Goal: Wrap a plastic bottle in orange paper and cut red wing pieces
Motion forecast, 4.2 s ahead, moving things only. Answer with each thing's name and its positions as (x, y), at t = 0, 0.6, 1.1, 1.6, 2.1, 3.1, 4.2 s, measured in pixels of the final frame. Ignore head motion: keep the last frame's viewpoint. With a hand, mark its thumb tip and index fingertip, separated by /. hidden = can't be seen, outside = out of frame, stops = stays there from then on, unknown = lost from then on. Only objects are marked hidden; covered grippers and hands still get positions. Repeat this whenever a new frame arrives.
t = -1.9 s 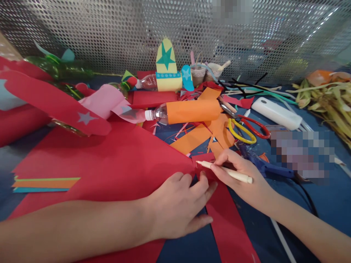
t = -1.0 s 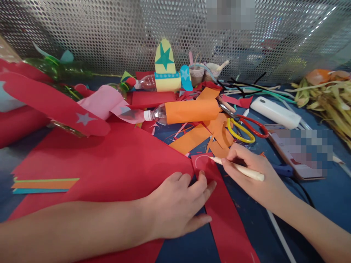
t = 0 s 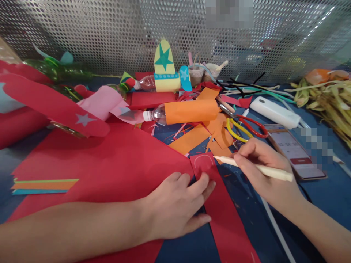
white marker pen: (253, 167) (225, 172) (230, 172) (246, 142) (221, 145) (212, 174) (217, 142)
red paper strip with white outline: (225, 216) (224, 215) (224, 215) (216, 211) (197, 209) (196, 212) (196, 212)
left hand: (208, 218)/(211, 183) (208, 221)/(209, 185) (209, 221)/(210, 184) (206, 215)/(208, 183) (204, 193)/(201, 169) (182, 176)/(200, 165) (193, 154)/(184, 144)
right hand: (234, 156)/(245, 167) (210, 167)/(220, 173) (219, 163)/(227, 172) (240, 141)/(238, 140) (219, 157)/(215, 151) (214, 178)/(208, 176) (223, 151)/(217, 146)

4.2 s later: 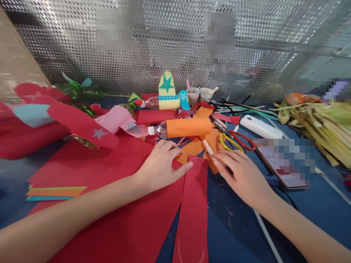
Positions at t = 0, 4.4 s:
red paper strip with white outline: (193, 210) (199, 174)
scissors with yellow and red handles: (228, 135) (227, 179)
left hand: (191, 164)/(183, 155) (203, 146)/(199, 139)
right hand: (217, 161)/(213, 158) (219, 182)/(209, 191)

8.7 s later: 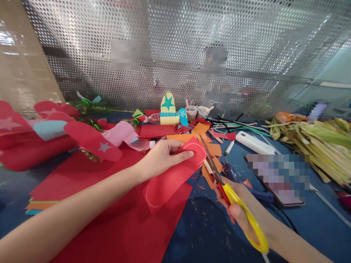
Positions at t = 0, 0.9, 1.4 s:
red paper strip with white outline: (174, 176) (168, 174) (168, 168)

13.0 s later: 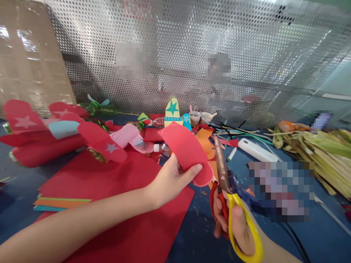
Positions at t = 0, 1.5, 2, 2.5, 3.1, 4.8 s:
red paper strip with white outline: (188, 152) (195, 208) (195, 204) (199, 199) (195, 206) (206, 213)
scissors with yellow and red handles: (230, 199) (244, 185) (240, 195) (234, 210) (231, 207) hidden
left hand: (200, 165)/(196, 159) (207, 185)/(207, 185) (201, 164)/(198, 171) (203, 163)/(199, 176) (203, 163)/(198, 176) (201, 167)/(191, 181)
right hand: (225, 206)/(219, 207) (214, 182)/(212, 175) unknown

